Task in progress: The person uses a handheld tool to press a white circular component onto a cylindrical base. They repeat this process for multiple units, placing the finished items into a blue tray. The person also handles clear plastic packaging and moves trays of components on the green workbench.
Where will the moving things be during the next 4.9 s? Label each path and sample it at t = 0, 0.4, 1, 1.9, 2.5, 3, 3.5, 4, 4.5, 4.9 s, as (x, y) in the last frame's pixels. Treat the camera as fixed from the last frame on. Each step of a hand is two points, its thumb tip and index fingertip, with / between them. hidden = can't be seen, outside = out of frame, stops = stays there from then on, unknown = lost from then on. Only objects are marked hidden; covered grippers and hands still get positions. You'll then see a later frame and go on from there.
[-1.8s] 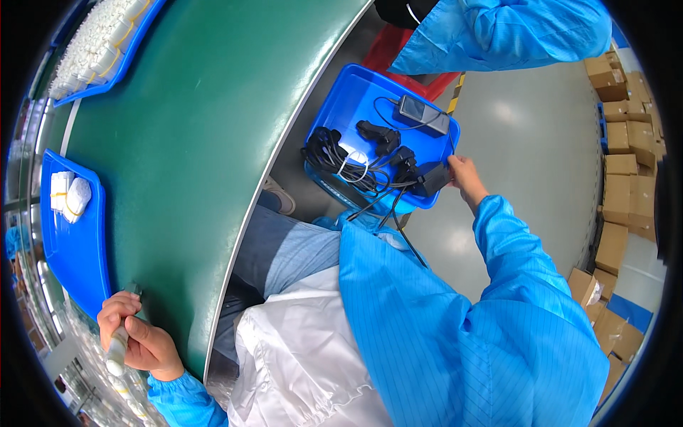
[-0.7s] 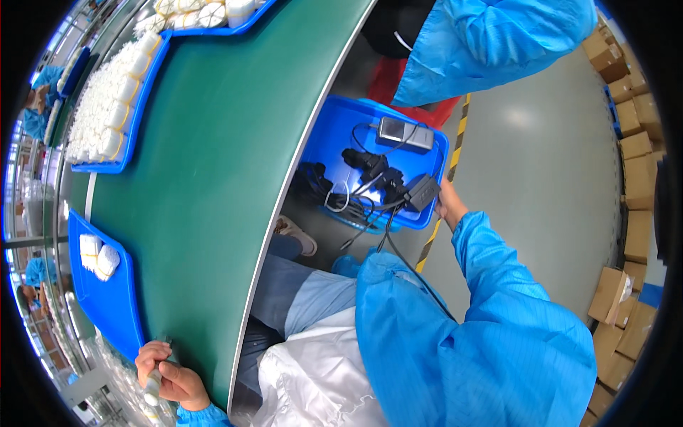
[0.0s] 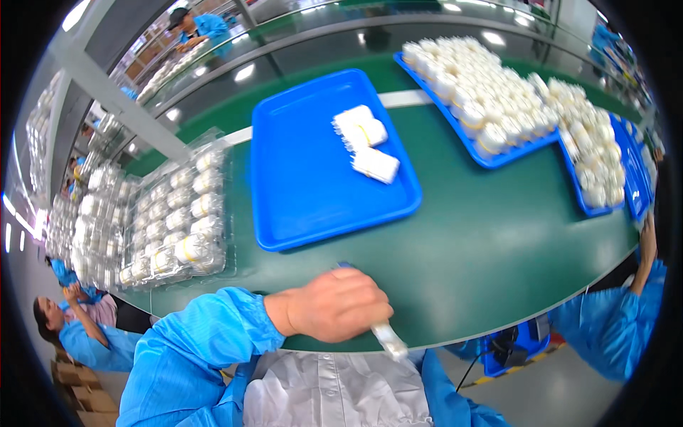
tape-wrapped handheld tool: (376, 323) (372, 334) (364, 354) (324, 300) (349, 326) (385, 308) (401, 299) (396, 269) (405, 284) (426, 215)
rubber-banded white component bundle: (376, 164) (376, 164) (376, 164) (376, 164) (376, 164) (376, 164) (376, 164) (376, 164) (372, 175) (351, 251)
left hand: (378, 318)/(384, 311) (367, 344)/(373, 330) (374, 347)/(378, 334) (344, 311)/(343, 286) (361, 323)/(365, 317) (381, 314)/(379, 297) (370, 308)/(371, 286) (348, 215)/(359, 191) (372, 199)/(370, 164) (362, 276)/(354, 233)
right hand: (481, 344)/(475, 349) (482, 296)/(480, 302) (496, 345)/(492, 351) (491, 377)/(485, 380) (505, 373)/(501, 381) (430, 340)/(438, 300) (364, 305)/(377, 283) (357, 283)/(371, 275) (361, 291)/(370, 281) (384, 223)/(392, 233)

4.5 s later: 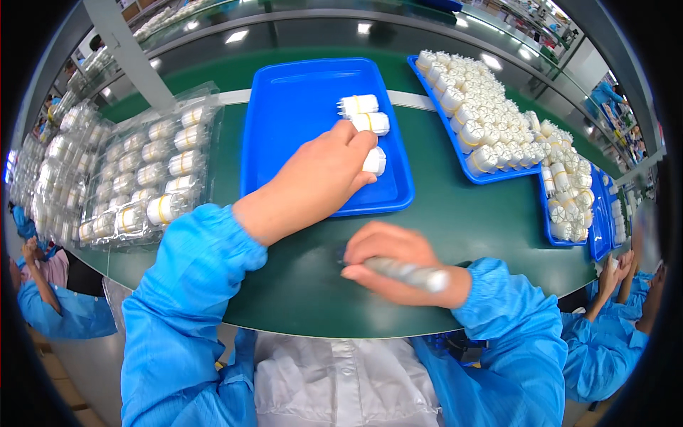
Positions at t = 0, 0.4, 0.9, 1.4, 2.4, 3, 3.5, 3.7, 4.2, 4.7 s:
tape-wrapped handheld tool: (395, 270) (430, 209) (433, 219) (418, 219) (431, 208) (433, 209) (435, 208) (432, 211) (403, 243) (407, 235)
rubber-banded white component bundle: (370, 161) (339, 231) (350, 244) (352, 242) (353, 240) (355, 241) (357, 242) (357, 244) (265, 244) (141, 197)
left hand: (366, 184)/(371, 151) (345, 258)/(346, 214) (358, 270)/(358, 225) (357, 261)/(354, 223) (354, 260)/(358, 205) (352, 261)/(362, 208) (355, 264)/(361, 209) (362, 267)/(366, 216) (275, 261)/(271, 221) (162, 221)/(139, 181)
right hand: (350, 272)/(361, 264) (388, 210)/(392, 220) (381, 226)/(396, 234) (353, 227)/(387, 236) (385, 196)/(401, 222) (382, 203)/(399, 227) (387, 198)/(403, 224) (381, 203)/(395, 227) (362, 240)/(386, 250) (367, 235)/(387, 244)

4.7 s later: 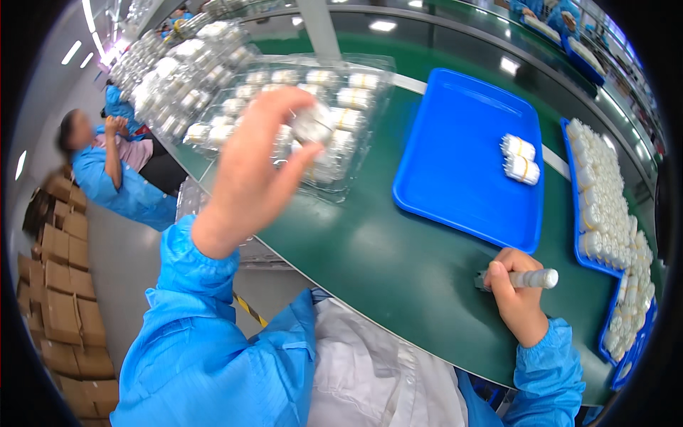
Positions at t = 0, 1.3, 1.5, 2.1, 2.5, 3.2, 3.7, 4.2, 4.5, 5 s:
tape-wrapped handheld tool: (518, 280) (499, 271) (496, 285) (491, 278) (487, 274) (487, 271) (484, 270) (524, 256) (570, 344) hidden
shallow blue plastic tray: (473, 160) (479, 158) (500, 175) (510, 176) (512, 174) (512, 180) (506, 181) (528, 159) (621, 161) hidden
rubber-banded white component bundle: (312, 124) (384, 236) (409, 176) (414, 163) stops
rubber-banded white component bundle: (522, 170) (522, 170) (522, 170) (522, 170) (552, 187) (527, 164) (509, 150) (443, 282) (451, 284) (454, 256)
rubber-banded white component bundle: (519, 148) (519, 148) (519, 148) (519, 148) (519, 148) (547, 157) (548, 146) (474, 306) (484, 310) (495, 261)
left hand: (318, 158)/(320, 108) (383, 254)/(386, 209) (398, 200)/(417, 148) (404, 171)/(420, 129) (532, 195)/(543, 168) (534, 160)/(532, 130) (534, 149)/(535, 128) (448, 303)/(469, 281) (463, 308)/(483, 281) (476, 271)/(484, 240)
right hand: (487, 264)/(497, 280) (508, 259)/(503, 235) (507, 273)/(506, 247) (504, 271)/(505, 246) (503, 268)/(504, 244) (500, 269)/(501, 245) (500, 269)/(500, 244) (534, 257)/(536, 235) (588, 322)/(597, 305) unknown

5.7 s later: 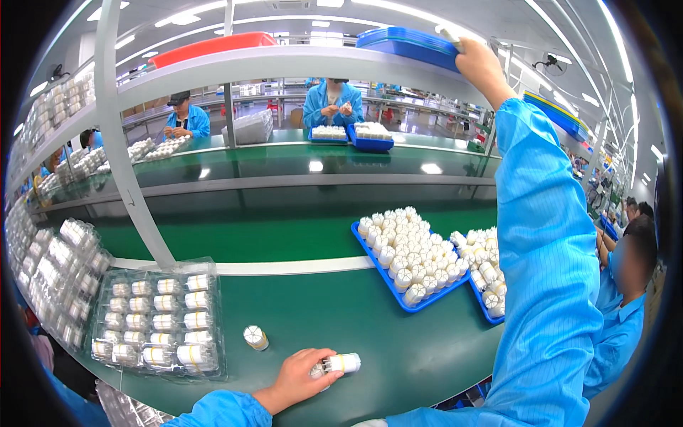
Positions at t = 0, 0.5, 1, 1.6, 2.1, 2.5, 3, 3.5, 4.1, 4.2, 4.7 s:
tape-wrapped handheld tool: (452, 38) (348, 266) (353, 247) (302, 320) (306, 339) (362, 336) (365, 342) stops
blue tray full of white component bundles: (411, 256) (409, 252) (412, 241) (331, 272) (312, 285) (315, 297) stops
rubber-banded white component bundle: (317, 371) (320, 371) (321, 370) (321, 375) (319, 377) (300, 368) (311, 340) (321, 363) (328, 369) stops
rubber-banded white component bundle: (343, 364) (346, 365) (345, 365) (344, 369) (338, 368) (316, 360) (325, 335) stops
left hand: (340, 375)/(333, 356) (343, 377)/(338, 357) (343, 375)/(339, 355) (345, 379)/(341, 359) (341, 379)/(337, 358) (316, 369)/(314, 348) (325, 344)/(319, 317) (333, 377)/(324, 352) (338, 381)/(330, 356) stops
right hand: (462, 53)/(455, 40) (366, 258)/(361, 253) (364, 251)/(364, 252) (316, 311)/(310, 305) (309, 328)/(306, 320) (338, 346)/(345, 344) (340, 355)/(343, 351) (344, 357)/(349, 358) (340, 349)/(348, 356) (342, 350)/(348, 355) (335, 355)/(346, 357)

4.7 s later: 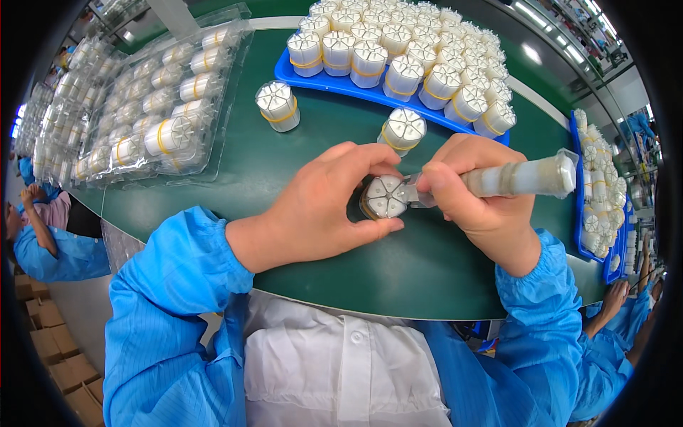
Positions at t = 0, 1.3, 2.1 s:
tape-wrapped handheld tool: (491, 181) (491, 177) (500, 167)
right hand: (419, 172)/(433, 185) (422, 163)/(433, 184) (442, 152)/(444, 176)

